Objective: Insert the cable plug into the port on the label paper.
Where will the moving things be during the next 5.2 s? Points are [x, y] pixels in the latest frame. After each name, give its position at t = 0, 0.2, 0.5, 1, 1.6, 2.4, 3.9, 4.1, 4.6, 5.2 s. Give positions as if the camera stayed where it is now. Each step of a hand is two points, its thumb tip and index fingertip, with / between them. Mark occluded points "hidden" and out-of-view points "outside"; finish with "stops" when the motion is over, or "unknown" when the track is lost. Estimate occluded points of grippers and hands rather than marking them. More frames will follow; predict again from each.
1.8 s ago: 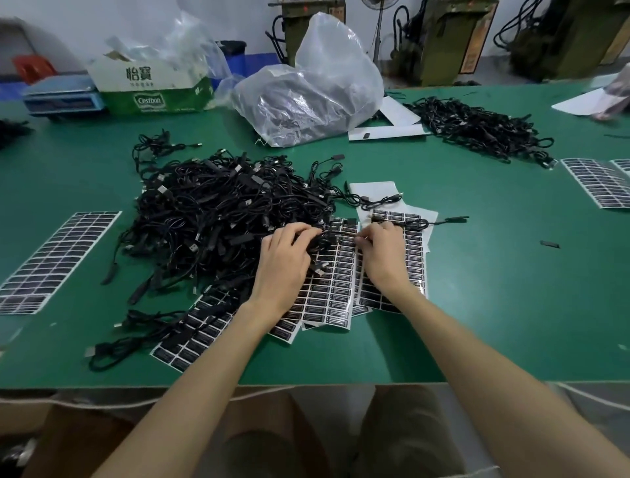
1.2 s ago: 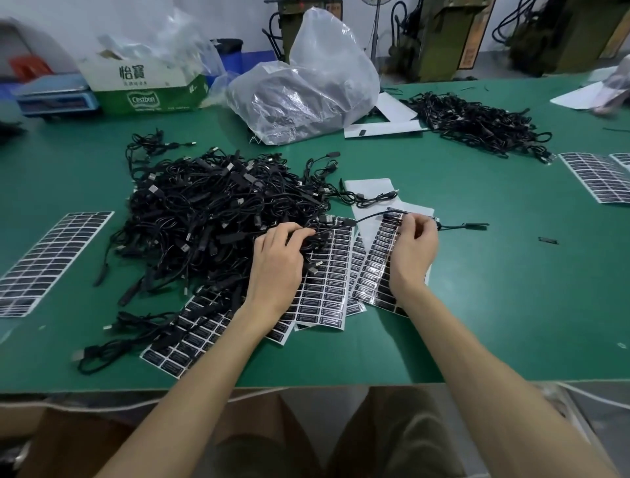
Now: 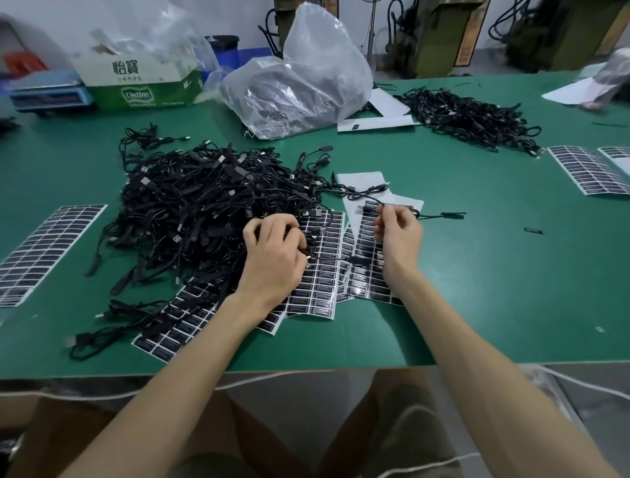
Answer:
bundled black USB cable: [409, 212] [394, 210] [388, 209] [385, 209] [376, 213] [386, 251] [370, 255] [370, 254] [375, 255] [370, 248]
sheet of black labels: [376, 256] [374, 258] [374, 260] [373, 258] [380, 257] [377, 240] stops
left hand: [290, 252]/[297, 250] [318, 252]/[328, 246] [323, 248]/[329, 244] [312, 241]/[306, 231] [328, 246]/[333, 227] [310, 239]/[316, 241] [378, 255]/[383, 266] [375, 253]/[382, 261] [384, 254]/[391, 254] [377, 248]/[385, 253]
right hand: [388, 210]/[377, 213] [371, 214]/[362, 218] [378, 211]/[370, 214] [346, 215]/[344, 216] [370, 218]/[368, 211] [373, 257]/[374, 246] [391, 280]/[401, 266] [390, 279]/[399, 266] [388, 280]/[397, 259] [391, 277]/[401, 264]

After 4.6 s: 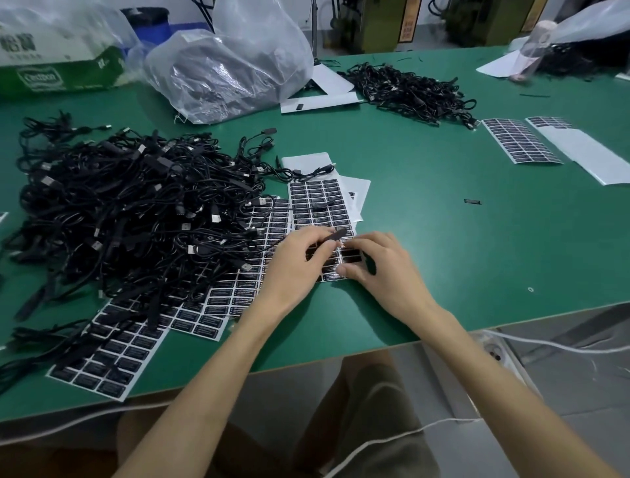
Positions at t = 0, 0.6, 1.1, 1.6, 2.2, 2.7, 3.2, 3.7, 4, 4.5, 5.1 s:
small black label sticker: hidden hidden hidden [342, 255] [344, 248] [357, 239] [365, 236] [336, 230] [332, 235] [329, 239] [327, 240]
left hand: [331, 240]/[338, 239] [323, 234]/[332, 238] [342, 252]/[343, 246] [338, 242]/[336, 250] [331, 237]/[332, 246] [319, 230]/[330, 245] [320, 238]/[330, 236] [312, 241]/[322, 233] [314, 246]/[323, 233] [321, 246]/[326, 235] [321, 248]/[325, 236]
right hand: [337, 265]/[345, 243] [340, 262]/[350, 248] [343, 263]/[352, 254] [338, 266]/[347, 245] [355, 260]/[350, 242] [366, 240]/[367, 244] [375, 237]/[376, 240] [343, 226]/[342, 231] [343, 233]/[344, 236] [339, 240]/[340, 242] [338, 240]/[338, 243]

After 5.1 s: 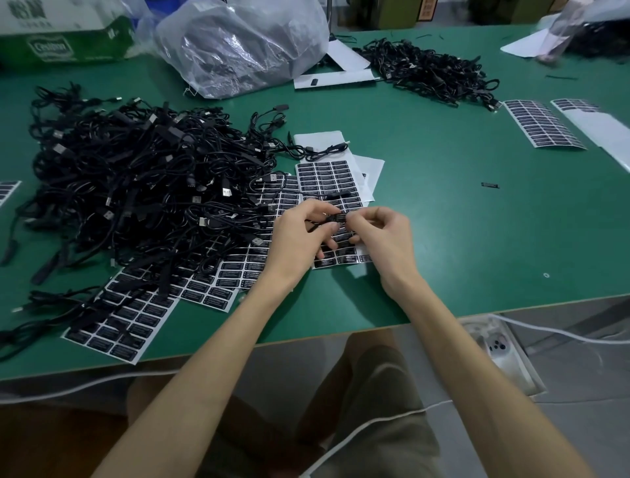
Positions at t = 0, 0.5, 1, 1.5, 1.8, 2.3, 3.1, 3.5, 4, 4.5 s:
bundled black USB cable: [330, 220] [330, 220] [333, 219] [334, 220] [335, 220] [335, 221] [336, 218] [335, 218] [338, 217] [316, 241]
left hand: [332, 226]/[336, 213] [332, 228]/[333, 217] [332, 220]/[335, 217] [331, 220]/[339, 216] [330, 220]/[338, 215] [330, 222]/[338, 219] [328, 217]/[336, 212] [332, 218]/[337, 216] [337, 214]/[339, 215] [323, 213]/[326, 227]
right hand: [350, 218]/[349, 221] [351, 218]/[350, 221] [350, 217]/[350, 222] [350, 221]/[352, 224] [350, 222]/[353, 224] [347, 224]/[350, 226] [360, 220]/[360, 211] [344, 218]/[348, 216] [352, 211]/[349, 219] [376, 192]/[362, 203]

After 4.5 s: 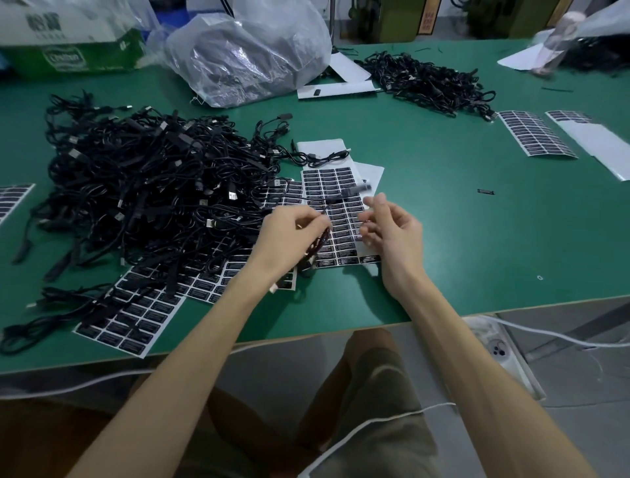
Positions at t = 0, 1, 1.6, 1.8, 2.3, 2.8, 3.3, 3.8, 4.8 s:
bundled black USB cable: [318, 241] [405, 193] [412, 208] stops
bundled black USB cable: hidden [312, 223] [339, 199] [331, 223] [336, 219] [333, 222] [334, 223] [331, 205] [331, 219]
left hand: [325, 216]/[328, 229] [310, 221]/[308, 215] [354, 180]/[355, 171] [341, 182]/[341, 172] [315, 220]/[322, 219] [301, 231]/[306, 221] [331, 211]/[334, 206] [330, 206]/[334, 210] [334, 217]/[338, 220]
right hand: [376, 197]/[362, 207] [400, 181]/[402, 183] [351, 221]/[347, 206] [322, 235]/[318, 226] [345, 218]/[344, 208] [361, 203]/[350, 207] [333, 224]/[339, 227] [370, 209]/[364, 205] [345, 244]/[361, 233]

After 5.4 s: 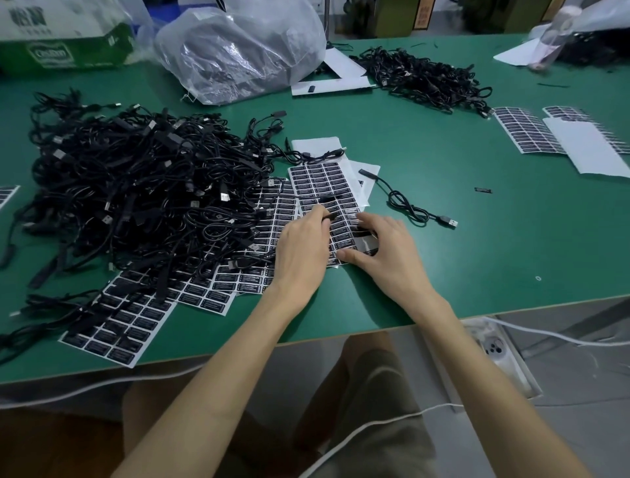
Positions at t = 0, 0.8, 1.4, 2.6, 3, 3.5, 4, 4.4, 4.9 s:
bundled black USB cable: [326, 217] [330, 219] [337, 233] [332, 227] [330, 225] [322, 212] [325, 218] [329, 221] [337, 229]
small black label sticker: hidden hidden hidden hidden [345, 239] [337, 226] [339, 232] [357, 223] [359, 221]
left hand: [325, 215]/[325, 216] [329, 220]/[328, 221] [352, 234]/[340, 234] [346, 235]/[338, 234] [332, 231]/[337, 229] [330, 215]/[334, 213] [332, 223]/[333, 220] [332, 215]/[336, 222] [333, 235]/[343, 223]
right hand: [337, 251]/[359, 214] [346, 247]/[352, 222] [345, 253]/[349, 228] [338, 251]/[352, 225] [337, 253]/[352, 224] [339, 247]/[355, 220] [347, 238]/[350, 233] [365, 225]/[365, 230] [368, 221]/[367, 228]

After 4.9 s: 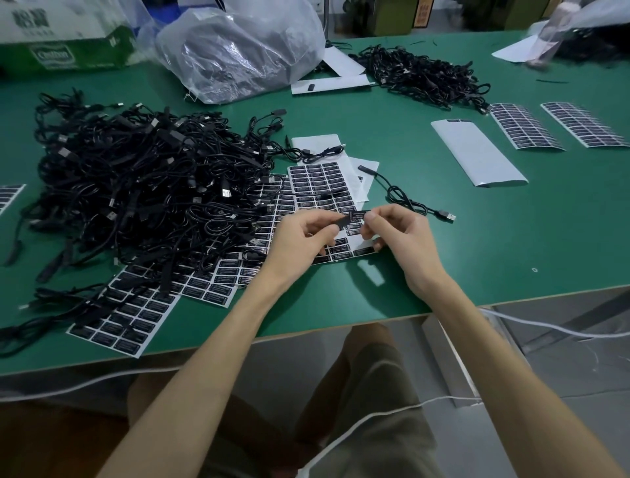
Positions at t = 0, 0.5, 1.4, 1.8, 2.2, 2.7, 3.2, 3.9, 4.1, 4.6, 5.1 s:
bundled black USB cable: [337, 223] [344, 231] [340, 232] [341, 234] stops
small black label sticker: [358, 215] [384, 214] [353, 226] stops
left hand: [332, 230]/[342, 217] [344, 233]/[345, 227] [339, 235]/[348, 223] [333, 238]/[346, 229] stops
right hand: [367, 215]/[365, 222] [370, 217]/[389, 220] [356, 228]/[349, 222] [350, 230]/[354, 221] [351, 229]/[354, 222] [353, 229]/[354, 222] [352, 230]/[354, 223] [352, 230]/[354, 223] [351, 230]/[354, 224] [350, 232]/[351, 227] [350, 235]/[351, 229]

